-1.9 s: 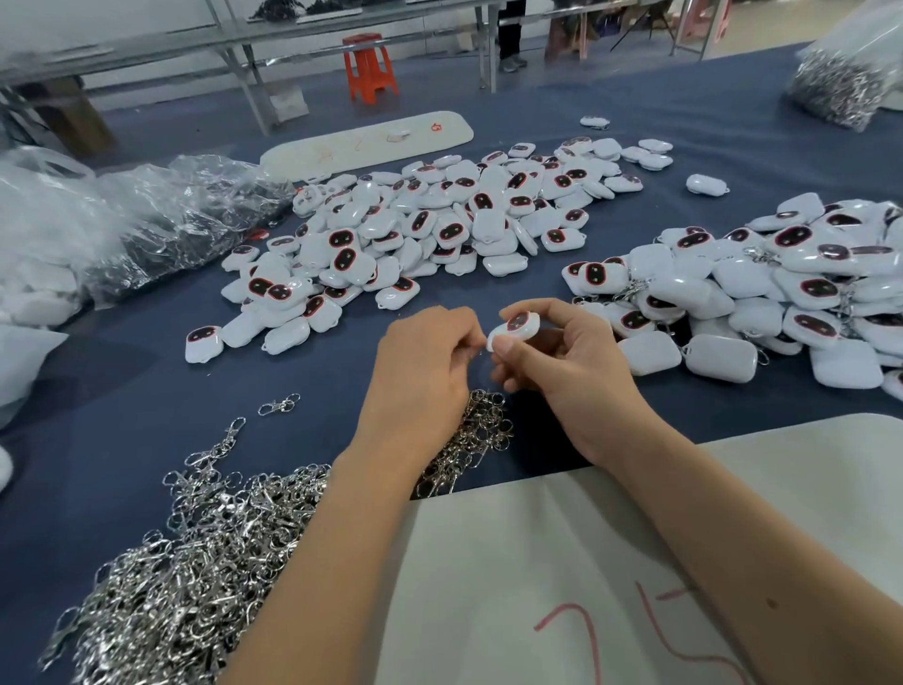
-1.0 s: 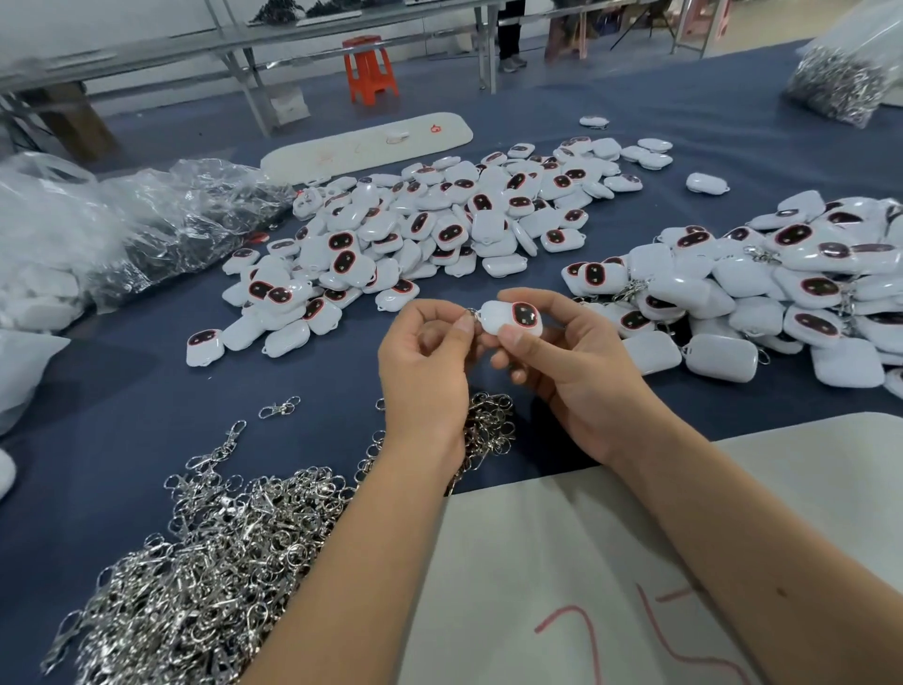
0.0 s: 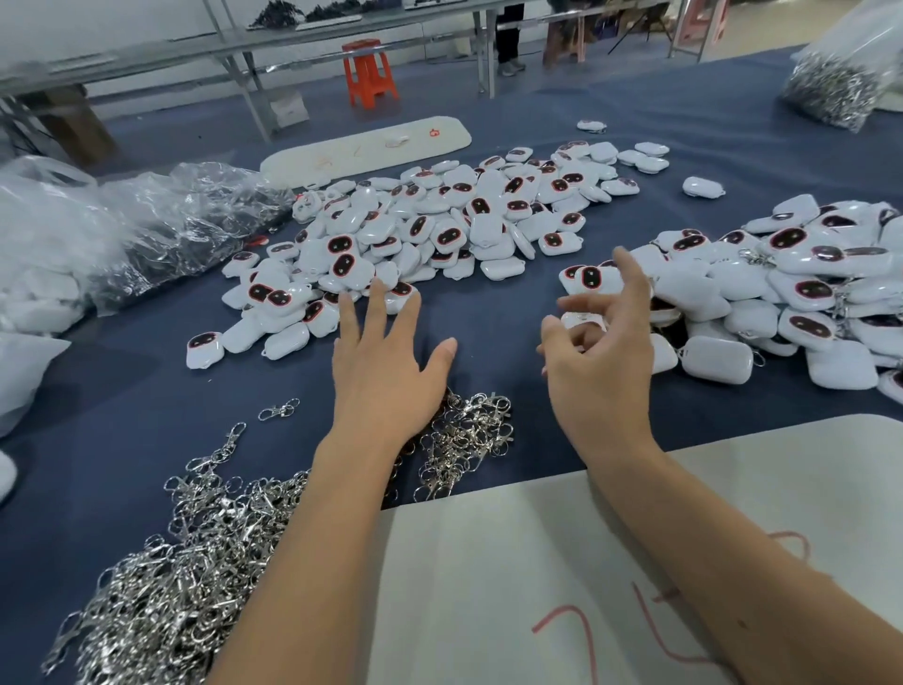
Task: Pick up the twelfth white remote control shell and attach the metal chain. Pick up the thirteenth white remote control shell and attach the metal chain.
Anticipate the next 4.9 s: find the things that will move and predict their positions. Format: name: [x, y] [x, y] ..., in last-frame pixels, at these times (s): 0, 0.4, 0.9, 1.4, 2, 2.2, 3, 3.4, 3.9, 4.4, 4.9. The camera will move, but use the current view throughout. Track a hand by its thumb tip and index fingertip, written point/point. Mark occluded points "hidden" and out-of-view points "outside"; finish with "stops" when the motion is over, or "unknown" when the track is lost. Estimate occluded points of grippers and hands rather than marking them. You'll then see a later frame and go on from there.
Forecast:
white remote control shell: [399, 295] [399, 295] [388, 299] [453, 309] [546, 337] [547, 338] [550, 336] [547, 338] stops
metal keychain clasp: [529, 319] [568, 308] [568, 308] [568, 308] hidden hidden hidden hidden hidden hidden hidden
metal keychain clasp: hidden hidden hidden [450, 390] [491, 337] [491, 342] [493, 344] [501, 348] [500, 361] [508, 367] [493, 351]
left hand: [448, 335]/[413, 287] [436, 337]/[421, 308] [410, 371]/[426, 367] [446, 396]/[429, 393] [472, 352]/[462, 356] [471, 361]/[460, 361] [483, 342]/[487, 346] [484, 339]/[494, 339] [481, 346]/[493, 332] [499, 362]/[497, 355] [479, 338]/[486, 342]
right hand: [556, 317]/[615, 253] [489, 350]/[495, 310] [414, 339]/[375, 296] [468, 316]/[456, 307] [499, 339]/[507, 342] [504, 339]/[510, 343] [502, 339]/[509, 320] [505, 333]/[502, 342] [501, 342]/[498, 362] [510, 346]/[504, 375] [498, 344]/[493, 348]

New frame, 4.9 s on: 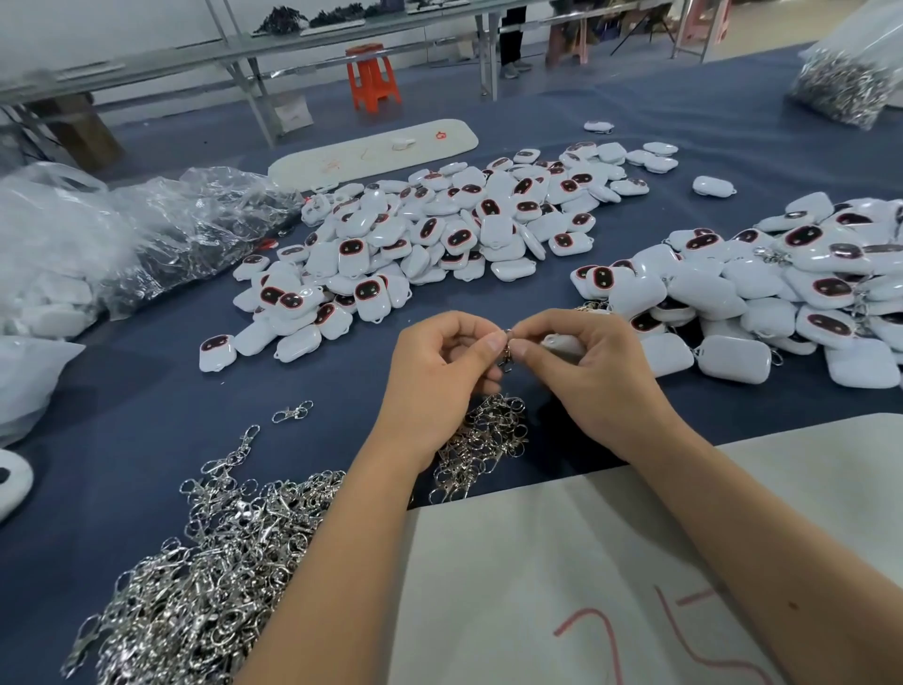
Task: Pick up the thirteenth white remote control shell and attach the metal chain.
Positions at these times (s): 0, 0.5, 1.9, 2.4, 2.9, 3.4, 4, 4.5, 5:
white remote control shell: [563, 343] [562, 345] [574, 335] [581, 334] [586, 331] [584, 332] [560, 332] stops
metal keychain clasp: [508, 352] [516, 359] [521, 342] [525, 347] [532, 337] [527, 336] [525, 360] [534, 371] [531, 358]
left hand: [493, 339]/[501, 343] [509, 358]/[510, 355] [502, 341]/[515, 344] [506, 326]/[520, 336] [505, 329]/[522, 333] [511, 323]/[525, 329] [495, 353]/[508, 365] [498, 357]/[514, 366] [508, 350]/[518, 359]
right hand: [512, 345]/[508, 349] [520, 350]/[517, 362] [524, 333]/[520, 337] [531, 329]/[523, 330] [535, 326]/[528, 328] [534, 320]/[527, 324] [558, 311]/[543, 314] [554, 312]/[544, 322] [562, 313]/[549, 321]

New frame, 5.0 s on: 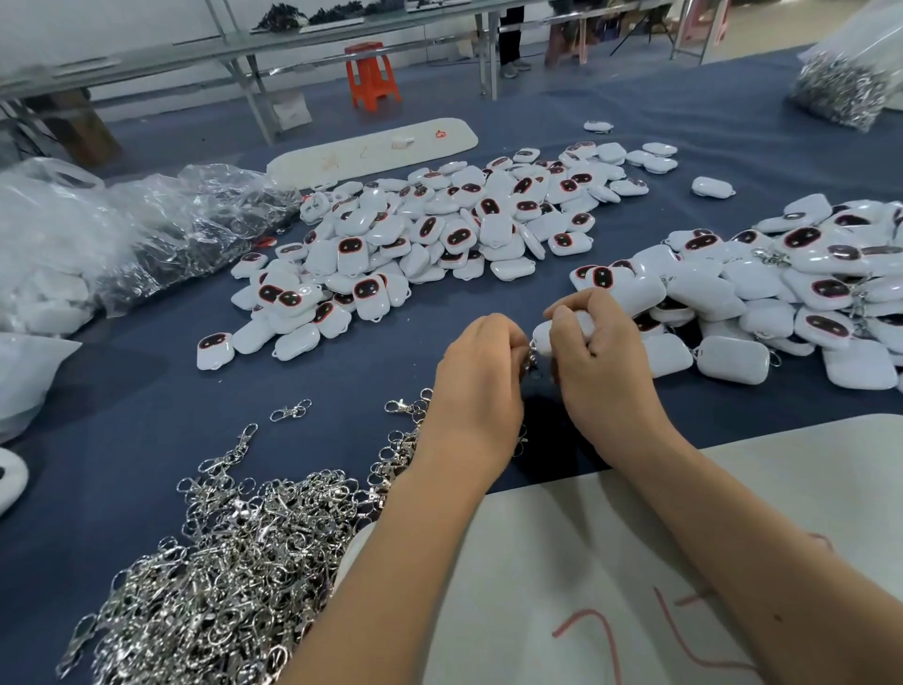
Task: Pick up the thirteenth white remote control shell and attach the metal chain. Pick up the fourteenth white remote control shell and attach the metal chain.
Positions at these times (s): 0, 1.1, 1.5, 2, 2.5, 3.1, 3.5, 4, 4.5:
white remote control shell: [562, 333] [544, 322] [543, 313] [540, 326] [543, 314] [535, 327] [586, 303] [561, 289] [561, 289]
metal keychain clasp: [531, 357] [508, 339] [510, 340] [500, 335] [513, 339] hidden hidden hidden hidden
left hand: [508, 350]/[517, 359] [491, 331]/[503, 338] [501, 329]/[502, 317] [481, 336]/[501, 335] [501, 332]/[506, 326] [474, 335]/[495, 335] [466, 329]/[472, 317] [384, 345]/[370, 326] [343, 346]/[263, 311]
right hand: [562, 313]/[549, 321] [525, 310]/[539, 307] [536, 317]/[525, 298] [521, 333]/[523, 312] [533, 324]/[525, 297] [521, 337]/[521, 313] [562, 309]/[580, 281] [512, 328]/[518, 286] [408, 344]/[341, 296]

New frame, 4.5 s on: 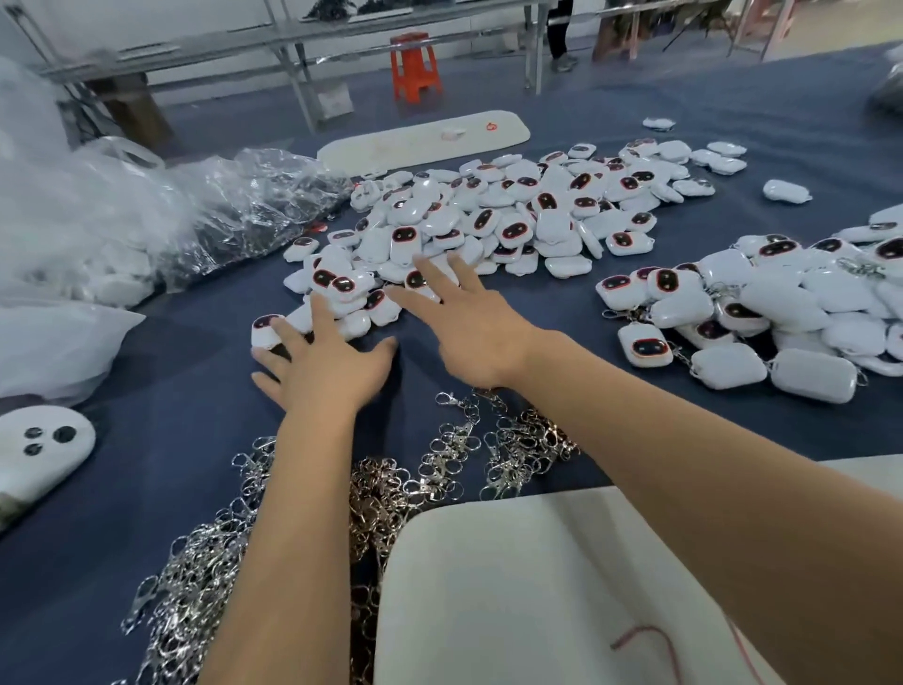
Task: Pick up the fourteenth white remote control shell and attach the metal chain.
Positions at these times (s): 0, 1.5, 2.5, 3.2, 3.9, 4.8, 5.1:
white remote control shell: hidden [597, 327] [606, 347] [604, 349] [589, 356] [602, 349] [606, 349]
metal keychain clasp: hidden [496, 408] [544, 345] [552, 349] [547, 350] [552, 359] [550, 358]
left hand: [393, 334]/[316, 295] [503, 421]/[497, 405] [537, 345]/[541, 345] [540, 350]/[549, 346] [536, 348]/[548, 344] [540, 349]/[545, 347] [532, 349]/[541, 348]
right hand: [458, 337]/[395, 284] [574, 345]/[575, 341] [556, 343]/[553, 344] [562, 340]/[557, 337] [567, 345]/[562, 351] [560, 342]/[556, 348] [553, 345]/[551, 351]

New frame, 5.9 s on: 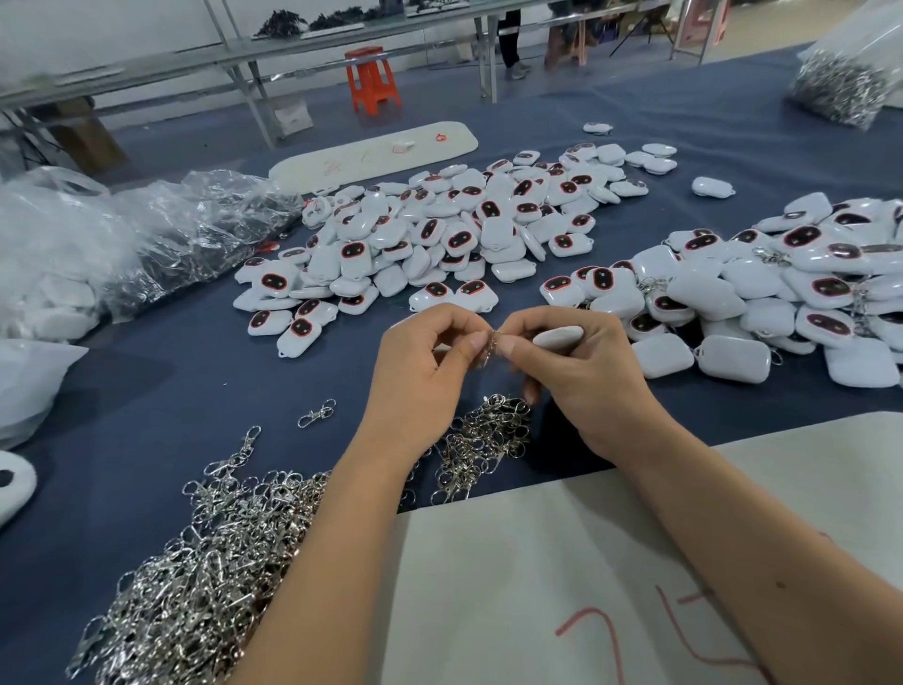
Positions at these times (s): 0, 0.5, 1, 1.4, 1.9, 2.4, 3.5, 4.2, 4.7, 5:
white remote control shell: [557, 338] [565, 331] [566, 331] [547, 328] [537, 339] [535, 345] [534, 333] [533, 333] [536, 335] [528, 344]
metal keychain clasp: [487, 350] [500, 343] [500, 345] [487, 341] [502, 360] [508, 372] [509, 340] [506, 344] [507, 345] [486, 333]
left hand: [477, 339]/[491, 343] [486, 332]/[495, 332] [483, 325]/[496, 336] [464, 334]/[477, 348] [477, 349]/[488, 360] [482, 356]/[492, 369] [497, 339]/[501, 329] [487, 333]/[496, 322] [491, 335]/[493, 330] [480, 332]/[480, 328]
right hand: [501, 341]/[499, 350] [507, 334]/[505, 334] [509, 333]/[505, 337] [540, 297]/[545, 309] [530, 315]/[514, 332] [526, 325]/[515, 341] [533, 319]/[516, 327] [532, 314]/[526, 323] [534, 318]/[523, 320] [499, 334]/[487, 332]

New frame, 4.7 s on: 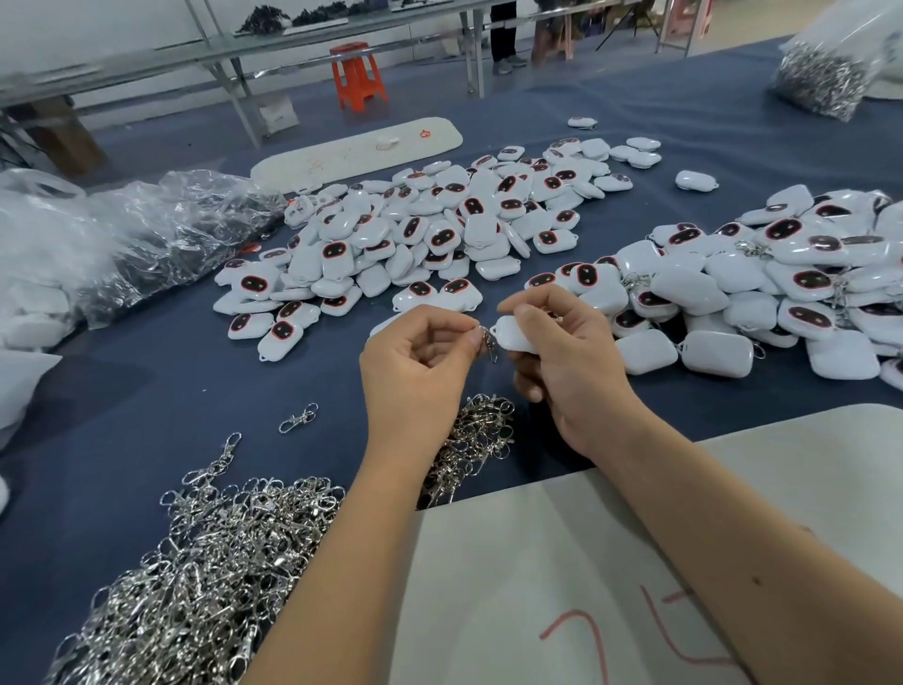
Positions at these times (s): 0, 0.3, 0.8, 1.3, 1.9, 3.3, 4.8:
white remote control shell: [519, 333] [510, 343] [522, 343] [526, 340] [524, 346] [545, 337] [528, 356]
metal keychain clasp: [490, 345] [468, 333] [471, 336] [481, 341] [476, 363] [511, 375] [484, 341]
left hand: [473, 335]/[475, 330] [462, 332]/[462, 328] [464, 325]/[468, 324] [473, 339]/[475, 339] [463, 355]/[472, 360] [494, 357]/[502, 367] [467, 330]/[477, 339]
right hand: [517, 316]/[505, 319] [481, 333]/[469, 332] [479, 329]/[476, 331] [492, 331]/[484, 332] [483, 346]/[481, 351] [524, 304]/[533, 308] [488, 330]/[478, 336]

